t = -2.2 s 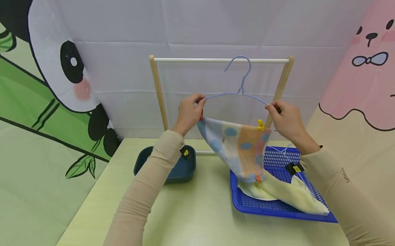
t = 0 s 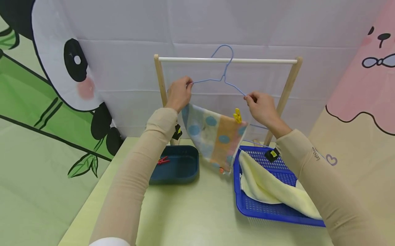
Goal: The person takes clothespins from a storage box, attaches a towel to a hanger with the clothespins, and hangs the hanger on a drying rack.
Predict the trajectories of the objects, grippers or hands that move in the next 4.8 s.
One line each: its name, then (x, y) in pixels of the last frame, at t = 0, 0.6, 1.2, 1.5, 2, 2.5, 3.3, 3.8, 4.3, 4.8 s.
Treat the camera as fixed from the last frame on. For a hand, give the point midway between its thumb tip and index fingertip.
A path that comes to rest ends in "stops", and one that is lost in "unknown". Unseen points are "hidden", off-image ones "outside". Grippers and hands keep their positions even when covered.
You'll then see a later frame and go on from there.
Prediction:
blue wire hanger: (222, 82) (219, 82) (215, 85) (212, 89) (210, 90) (206, 90) (202, 90) stops
polka-dot towel: (215, 137) (214, 135) (212, 136) (210, 138) (208, 139) (205, 139) stops
yellow clothespin: (238, 116) (235, 114) (232, 116) (229, 119) (226, 120) (221, 120) (218, 120) stops
left hand: (188, 84) (186, 85) (183, 89) (181, 93) (180, 92) (183, 90) (182, 89) (180, 90) (174, 114) (168, 143)
right hand: (239, 99) (235, 98) (232, 100) (230, 103) (228, 105) (222, 105) (219, 106) (220, 111) (234, 116) (257, 131)

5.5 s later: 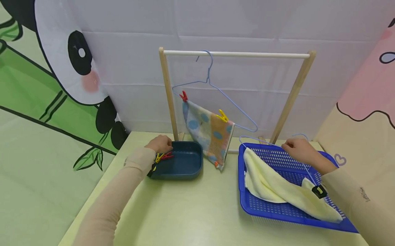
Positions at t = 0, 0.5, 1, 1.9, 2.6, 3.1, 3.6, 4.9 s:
blue wire hanger: (302, 163) (302, 163) (302, 163) (297, 154) (295, 154) (297, 152) (298, 151) (299, 149)
yellow clothespin: (159, 158) (159, 158) (159, 158) hidden hidden (163, 155) (166, 153) (176, 146)
left hand: (166, 149) (162, 149) (158, 149) (160, 153) (161, 154) (161, 151) (165, 147) (175, 142)
right hand: (278, 149) (291, 155) (294, 157) (291, 157) (288, 158) (290, 154) (290, 149) (294, 144)

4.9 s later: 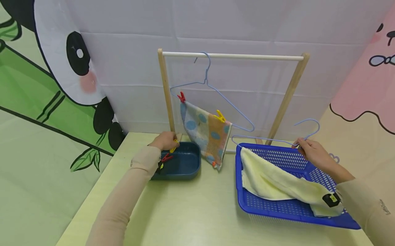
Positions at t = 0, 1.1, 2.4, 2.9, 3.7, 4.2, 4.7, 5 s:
blue wire hanger: (294, 145) (295, 135) (289, 117) (286, 119) (282, 122) (279, 123) stops
pale yellow towel: (286, 184) (287, 179) (285, 163) (283, 165) (281, 167) stops
yellow clothespin: (175, 146) (197, 140) (228, 132) (232, 134) (235, 140) stops
left hand: (173, 142) (194, 141) (224, 132) (227, 135) (231, 142) stops
right hand: (289, 143) (289, 134) (285, 116) (280, 117) (277, 122) (274, 122) stops

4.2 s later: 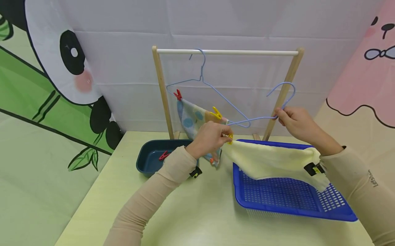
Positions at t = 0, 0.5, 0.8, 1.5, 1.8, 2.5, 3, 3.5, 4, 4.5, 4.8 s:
blue wire hanger: (275, 118) (273, 119) (273, 119) (272, 121) (275, 119) (276, 117) (273, 113) (273, 107) (265, 111) stops
pale yellow towel: (276, 162) (275, 163) (275, 164) (275, 164) (278, 164) (277, 165) (272, 162) (265, 156) (258, 158) stops
yellow clothespin: (230, 138) (229, 139) (230, 139) (228, 139) (231, 137) (229, 133) (224, 128) (220, 121) (215, 123) stops
left hand: (227, 139) (226, 140) (226, 140) (226, 141) (226, 139) (195, 143) (178, 144) (171, 144) (170, 148) (168, 151) (167, 152)
right hand: (270, 118) (267, 118) (267, 118) (266, 118) (269, 118) (271, 115) (266, 112) (267, 105) (259, 108) stops

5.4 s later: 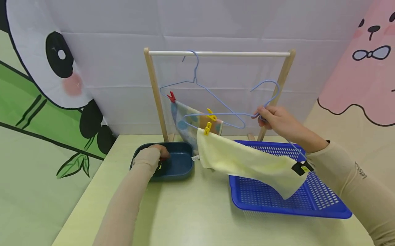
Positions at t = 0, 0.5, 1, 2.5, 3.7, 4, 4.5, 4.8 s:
blue wire hanger: (256, 117) (255, 116) (255, 115) (245, 111) (244, 112) stops
pale yellow towel: (250, 161) (249, 161) (251, 162) (245, 161) (245, 170) (246, 172) stops
yellow clothespin: (207, 128) (208, 125) (208, 122) (201, 119) (196, 118) stops
red clothespin: hidden hidden (163, 155) (189, 151) (249, 157) (249, 159) (253, 161) (254, 163)
left hand: (161, 158) (161, 156) (162, 151) (188, 154) (244, 159) (244, 161) (247, 162) (248, 165)
right hand: (250, 114) (248, 114) (248, 111) (240, 112) (236, 107) stops

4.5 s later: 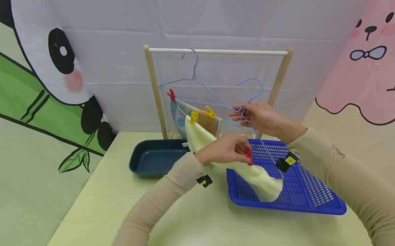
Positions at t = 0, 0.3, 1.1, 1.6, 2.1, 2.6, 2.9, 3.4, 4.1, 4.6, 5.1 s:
blue wire hanger: (239, 112) (240, 110) (238, 110) (237, 110) (239, 109) (239, 110) (239, 110) (240, 111) (243, 115) (244, 119) (245, 120)
pale yellow towel: (243, 169) (242, 170) (242, 175) (212, 147) (213, 147) (214, 147) (214, 147) (214, 146) (239, 163) (237, 160) (237, 160)
red clothespin: (249, 156) (250, 159) (261, 169) (261, 174) (262, 174) (265, 171) (265, 171) (268, 172) (276, 168) (279, 167) (280, 166)
left hand: (244, 158) (245, 161) (255, 169) (257, 176) (258, 178) (260, 177) (260, 176) (252, 170) (237, 149) (226, 129) (215, 119)
right hand: (231, 107) (231, 106) (229, 104) (228, 104) (230, 104) (230, 104) (230, 103) (232, 104) (233, 110) (235, 113) (237, 116)

